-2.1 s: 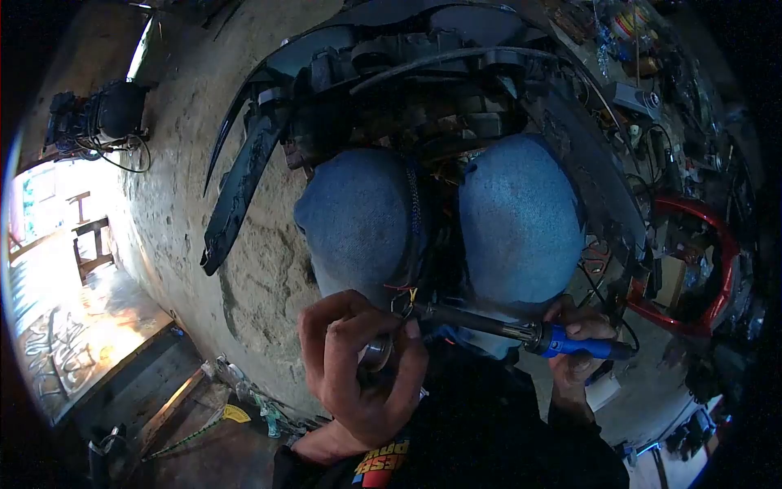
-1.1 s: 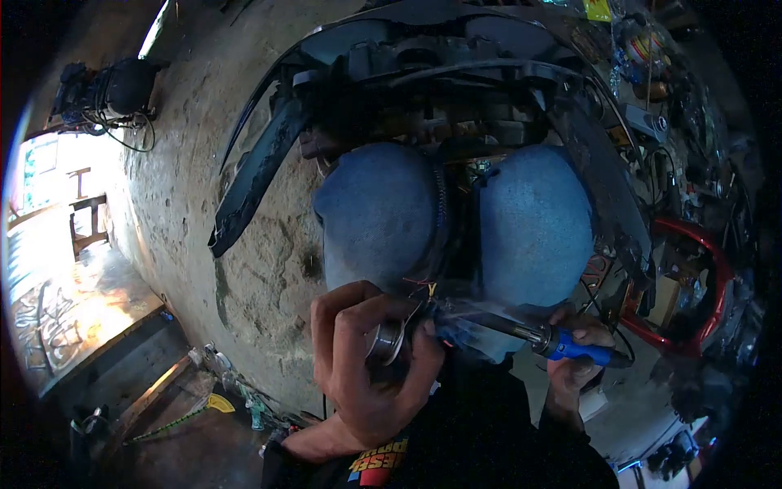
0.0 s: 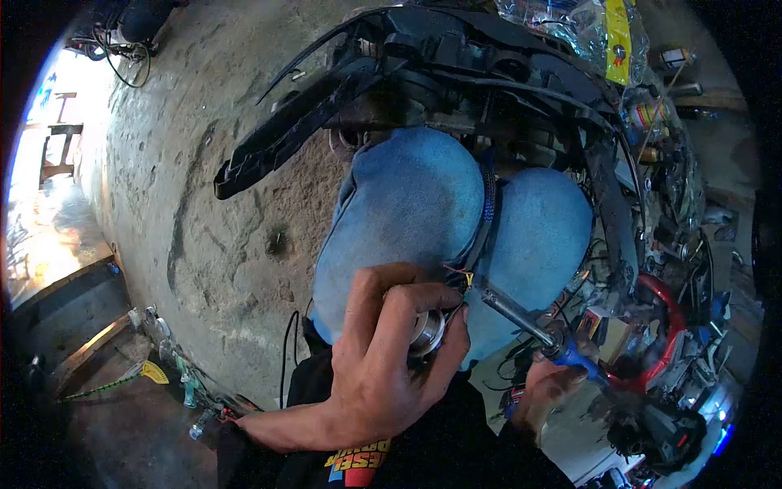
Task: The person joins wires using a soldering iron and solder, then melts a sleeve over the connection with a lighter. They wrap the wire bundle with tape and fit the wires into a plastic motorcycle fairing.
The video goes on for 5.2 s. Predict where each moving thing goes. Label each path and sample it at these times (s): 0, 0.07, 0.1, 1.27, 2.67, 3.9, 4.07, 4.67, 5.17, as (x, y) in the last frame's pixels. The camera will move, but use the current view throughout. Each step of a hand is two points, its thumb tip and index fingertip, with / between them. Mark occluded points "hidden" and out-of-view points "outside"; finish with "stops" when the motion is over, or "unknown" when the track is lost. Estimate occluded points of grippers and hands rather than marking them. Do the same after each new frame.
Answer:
blue-handled soldering iron: (546, 340) (547, 339) (549, 339) (539, 341) (535, 342) (536, 341) (535, 341) (546, 340) (591, 354)
left hand: (455, 313)/(446, 291) (455, 314)/(444, 290) (456, 315)/(445, 291) (451, 313)/(435, 308) (447, 309)/(431, 303) (447, 310)/(428, 309) (446, 309)/(427, 309) (445, 307)/(430, 305) (444, 312)/(431, 312)
right hand: (580, 381)/(576, 350) (582, 377)/(579, 347) (584, 376)/(581, 346) (572, 389)/(568, 353) (573, 383)/(561, 349) (571, 384)/(560, 349) (571, 383)/(561, 349) (579, 373)/(569, 356) (619, 392)/(624, 361)

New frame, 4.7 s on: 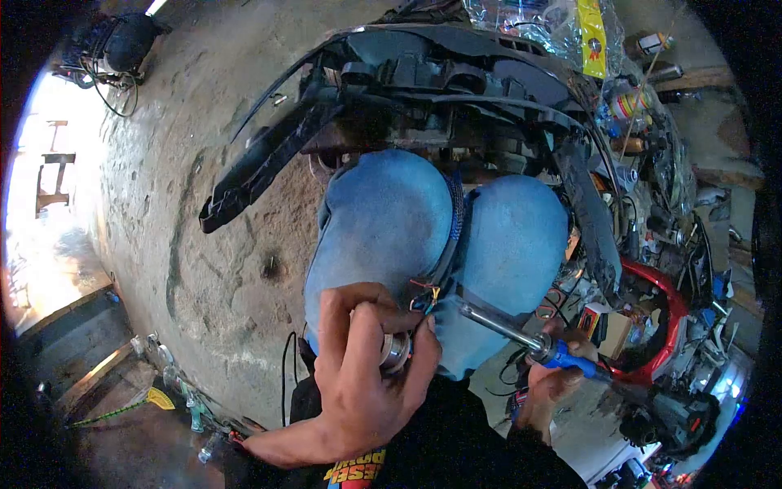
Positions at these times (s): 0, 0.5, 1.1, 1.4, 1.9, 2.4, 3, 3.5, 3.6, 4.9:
blue-handled soldering iron: (534, 345) (585, 353) (621, 352) (617, 349) (616, 335) (507, 270) (480, 258) (471, 272) (484, 272) (617, 317)
spool of solder wire: (395, 351) (395, 353) (397, 355) (398, 351) (391, 353) (394, 353) (390, 347) (390, 351) (385, 355) (377, 349)
sleeved wire bundle: (433, 292) (433, 293) (436, 294) (436, 292) (436, 295) (442, 304) (435, 308) (437, 303) (443, 299) (426, 295)
left hand: (421, 321)/(403, 321) (420, 326)/(406, 326) (425, 328)/(410, 323) (423, 327)/(414, 307) (424, 335)/(415, 321) (425, 344)/(422, 328) (429, 338)/(409, 286) (423, 338)/(396, 287) (425, 339)/(394, 291) (407, 325)/(395, 316)
right hand: (570, 374)/(560, 358) (617, 388)/(620, 356) (630, 400)/(637, 362) (629, 403)/(637, 364) (618, 394)/(615, 356) (459, 370)/(469, 370) (460, 361)/(450, 338) (453, 365)/(444, 353) (458, 365)/(452, 351) (529, 393)/(575, 378)

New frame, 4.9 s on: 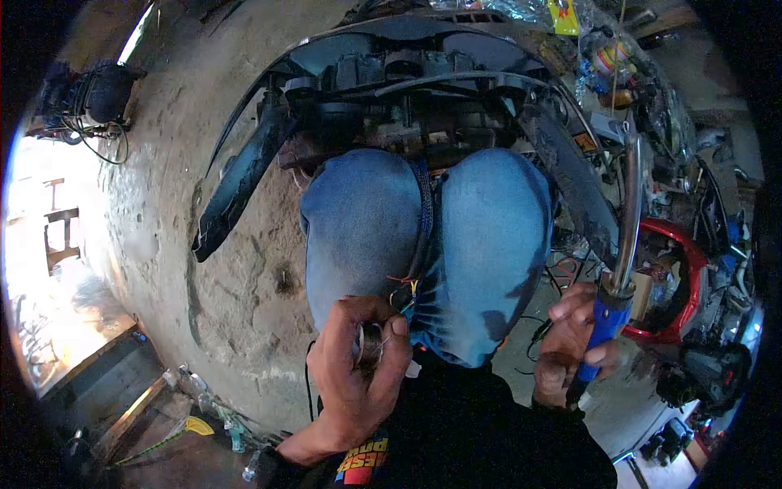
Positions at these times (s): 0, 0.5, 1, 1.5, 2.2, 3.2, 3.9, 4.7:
blue-handled soldering iron: (620, 281) (523, 342) (512, 341) (496, 290) (486, 287) (519, 335) stops
spool of solder wire: (368, 346) (372, 345) (372, 346) (376, 360) (375, 358) (377, 348) stops
left hand: (395, 318)/(380, 311) (401, 318)/(383, 315) (395, 318)/(382, 310) (403, 333)/(399, 321) (403, 331)/(392, 318) (401, 310)/(388, 304) (398, 320)/(384, 307) (395, 312)/(389, 302)
right hand: (534, 374)/(581, 353) (557, 393)/(565, 346) (555, 386)/(553, 350) (454, 374)/(469, 372) (446, 365)/(443, 373) (568, 360)/(562, 322) stops

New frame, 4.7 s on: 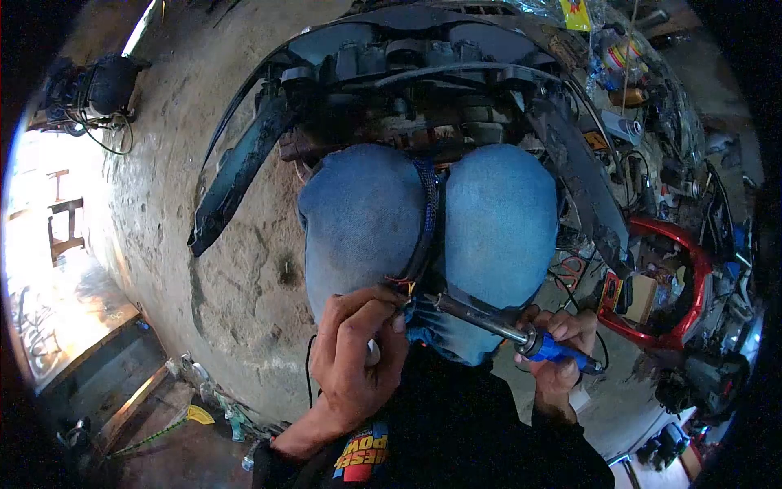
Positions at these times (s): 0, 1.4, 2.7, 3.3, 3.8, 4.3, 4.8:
left hand: (393, 312)/(387, 303) (395, 314)/(385, 305) (398, 310)/(381, 322) (398, 308)/(377, 325) stops
right hand: (568, 369)/(564, 329) (553, 371)/(554, 334) (551, 383)/(547, 337) (562, 371)/(540, 330) (572, 373)/(547, 335) (556, 372)/(543, 335) (561, 370)/(553, 329)

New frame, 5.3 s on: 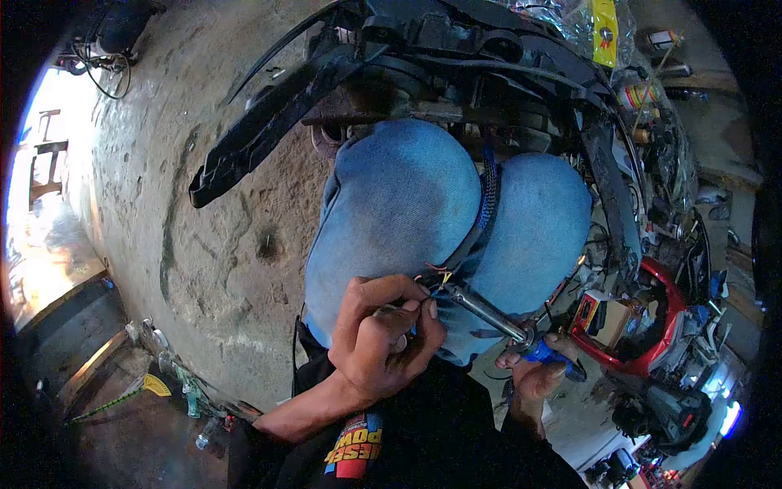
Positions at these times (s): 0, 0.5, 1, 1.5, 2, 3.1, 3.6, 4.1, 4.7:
right hand: (558, 376)/(551, 337) (562, 376)/(547, 339) (558, 374)/(548, 334) (558, 376)/(547, 335) (557, 378)/(547, 340) (543, 395)/(518, 349) (539, 385)/(513, 347) (536, 397)/(525, 347) (536, 379)/(537, 347)

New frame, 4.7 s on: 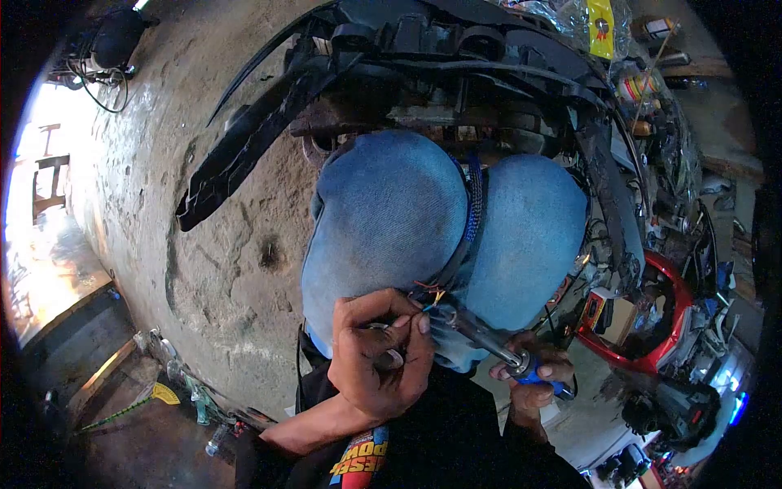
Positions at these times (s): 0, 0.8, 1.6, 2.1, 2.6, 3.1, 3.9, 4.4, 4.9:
blue-handled soldering iron: (510, 357) (604, 358) (627, 378) (649, 394) (661, 371) (665, 364) (664, 365) (647, 368) (644, 366)
spool of solder wire: (390, 359) (392, 359) (392, 358) (392, 358) (387, 353) (380, 356) (388, 350) (373, 348) (388, 342)
sleeved wire bundle: (437, 292) (438, 294) (437, 294) (438, 295) (438, 302) (435, 307) (440, 292) (444, 278) (457, 268)
left hand: (410, 317)/(399, 325) (425, 315)/(399, 326) (423, 318)/(399, 329) (423, 318)/(397, 330) (416, 328)/(399, 316) (409, 328)/(392, 331) (423, 315)/(420, 303) (419, 302)/(422, 296) (445, 285)/(435, 274)
right hand: (535, 389)/(535, 356) (615, 393)/(602, 370) (627, 414)/(622, 385) (650, 414)/(634, 399) (665, 381)/(657, 371) (669, 376)/(661, 366) (652, 392)/(646, 375) (635, 399)/(643, 371) (632, 393)/(630, 374)

